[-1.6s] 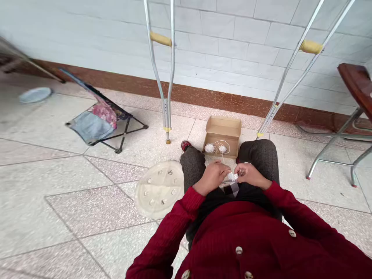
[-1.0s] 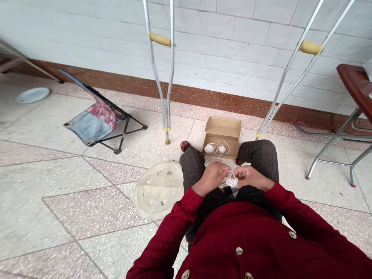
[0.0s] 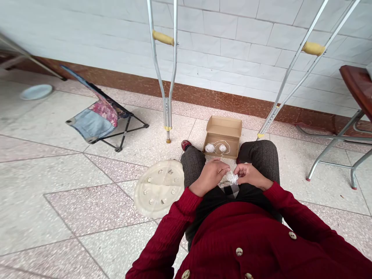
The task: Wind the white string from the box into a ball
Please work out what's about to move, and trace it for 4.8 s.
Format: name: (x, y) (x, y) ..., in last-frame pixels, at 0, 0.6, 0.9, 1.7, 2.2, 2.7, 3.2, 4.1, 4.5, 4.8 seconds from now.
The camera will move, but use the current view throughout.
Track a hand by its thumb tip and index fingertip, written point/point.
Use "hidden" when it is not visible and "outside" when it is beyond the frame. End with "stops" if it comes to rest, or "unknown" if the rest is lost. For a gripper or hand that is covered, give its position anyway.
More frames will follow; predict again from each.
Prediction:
white string ball: (232, 177) (231, 184) (238, 156) (233, 154) (233, 173) (233, 168) (239, 153) (233, 169) (237, 162) (235, 165)
left hand: (231, 170)/(227, 178) (230, 169)/(228, 176) (236, 176)/(230, 187) (231, 176)/(227, 186) (230, 165)/(229, 173) (230, 169)/(230, 174) (237, 179)/(232, 188) (229, 166)/(229, 171) (234, 171)/(230, 180) (233, 173)/(230, 179)
right hand: (236, 183)/(236, 176) (235, 186)/(235, 179) (238, 162)/(241, 159) (234, 158)/(234, 152) (233, 181)/(233, 172) (234, 172)/(231, 166) (239, 158)/(240, 152) (235, 172)/(233, 166) (238, 167)/(236, 155) (235, 170)/(234, 165)

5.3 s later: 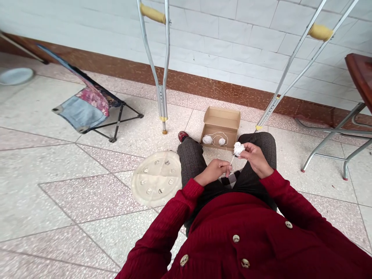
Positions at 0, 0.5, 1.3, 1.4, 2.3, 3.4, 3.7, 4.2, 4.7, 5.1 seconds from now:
white string ball: (238, 149) (234, 163) (240, 148) (236, 148) (234, 152) (237, 148) (235, 150) (228, 172) (236, 158) (235, 160)
left hand: (233, 167)/(229, 176) (230, 161)/(228, 170) (234, 170)/(230, 179) (233, 172)/(228, 181) (225, 166)/(221, 174) (222, 160)/(218, 167) (224, 160)/(220, 166) (228, 161)/(226, 167) (231, 167)/(229, 173) (230, 163)/(228, 172)
right hand: (238, 152)/(240, 149) (234, 169)/(235, 162) (239, 151)/(241, 147) (235, 153)/(239, 149) (233, 157)/(234, 149) (236, 153)/(237, 146) (235, 155)/(234, 148) (232, 179)/(230, 170) (238, 161)/(235, 156) (238, 163)/(237, 155)

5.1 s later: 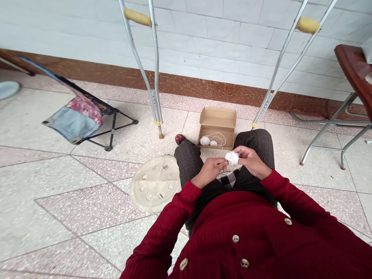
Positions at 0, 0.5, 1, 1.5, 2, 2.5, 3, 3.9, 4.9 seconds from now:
white string ball: (232, 159) (228, 162) (227, 156) (229, 162) (230, 150) (229, 161) (227, 163) (229, 163) (233, 165)
left hand: (227, 162)/(226, 172) (223, 155)/(224, 158) (227, 170)/(227, 174) (230, 154)/(229, 159) (232, 168)/(228, 177) (227, 153)/(227, 159) (225, 158)/(226, 160) (225, 160)/(226, 167) (227, 166)/(225, 173)
right hand: (235, 162)/(233, 154) (233, 165)/(225, 162) (232, 157)/(229, 151) (233, 165)/(233, 158) (234, 154)/(232, 147) (231, 163)/(228, 157) (228, 170)/(227, 161) (232, 170)/(231, 162) (234, 170)/(231, 164)

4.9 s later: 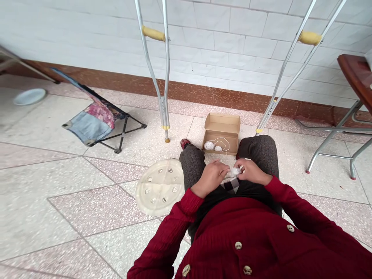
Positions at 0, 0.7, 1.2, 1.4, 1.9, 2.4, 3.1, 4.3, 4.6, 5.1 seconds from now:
white string ball: (237, 170) (236, 165) (238, 152) (231, 180) (234, 168) (237, 148) (234, 153) (235, 157) (236, 151) (231, 165)
left hand: (231, 171)/(229, 177) (230, 171)/(228, 179) (233, 176)/(229, 185) (227, 167)/(227, 174) (228, 168)/(226, 176) (234, 177)/(229, 186) (232, 171)/(229, 180) (229, 167)/(227, 176) (230, 172)/(228, 177) (229, 160)/(229, 161)
right hand: (238, 175)/(235, 169) (237, 172)/(236, 166) (239, 157)/(240, 152) (237, 184)/(232, 176) (236, 172)/(233, 166) (239, 154)/(240, 146) (236, 158)/(236, 149) (238, 158)/(237, 151) (238, 154)/(238, 146) (232, 168)/(226, 160)

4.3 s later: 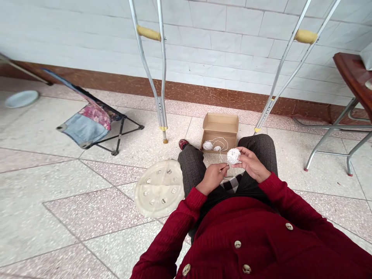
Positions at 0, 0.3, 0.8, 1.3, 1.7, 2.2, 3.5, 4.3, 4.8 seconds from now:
white string ball: (234, 157) (235, 151) (230, 165) (229, 168) (236, 149) (230, 174) (231, 150) (230, 166) (237, 139)
left hand: (228, 167)/(226, 176) (229, 172)/(227, 177) (228, 160)/(228, 161) (228, 160)/(225, 166) (235, 173)/(232, 183) (226, 163)/(224, 171) (230, 168)/(231, 176) (221, 152)/(222, 160) (232, 172)/(229, 183)
right hand: (236, 158)/(235, 151) (237, 153)/(236, 146) (231, 167)/(225, 160) (231, 172)/(228, 163) (237, 152)/(238, 148) (233, 180)/(231, 170) (232, 152)/(235, 149) (235, 169)/(232, 161) (237, 143)/(239, 139)

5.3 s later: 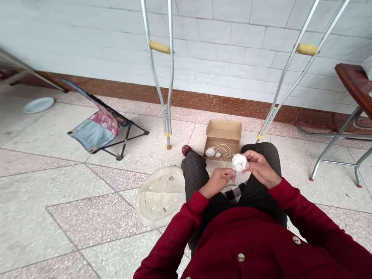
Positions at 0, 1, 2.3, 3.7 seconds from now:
white string ball: (239, 163) (240, 161) (237, 184) (241, 163)
right hand: (242, 165)/(242, 159) (241, 161)/(243, 157) (240, 184)/(239, 177) (243, 166)/(244, 163)

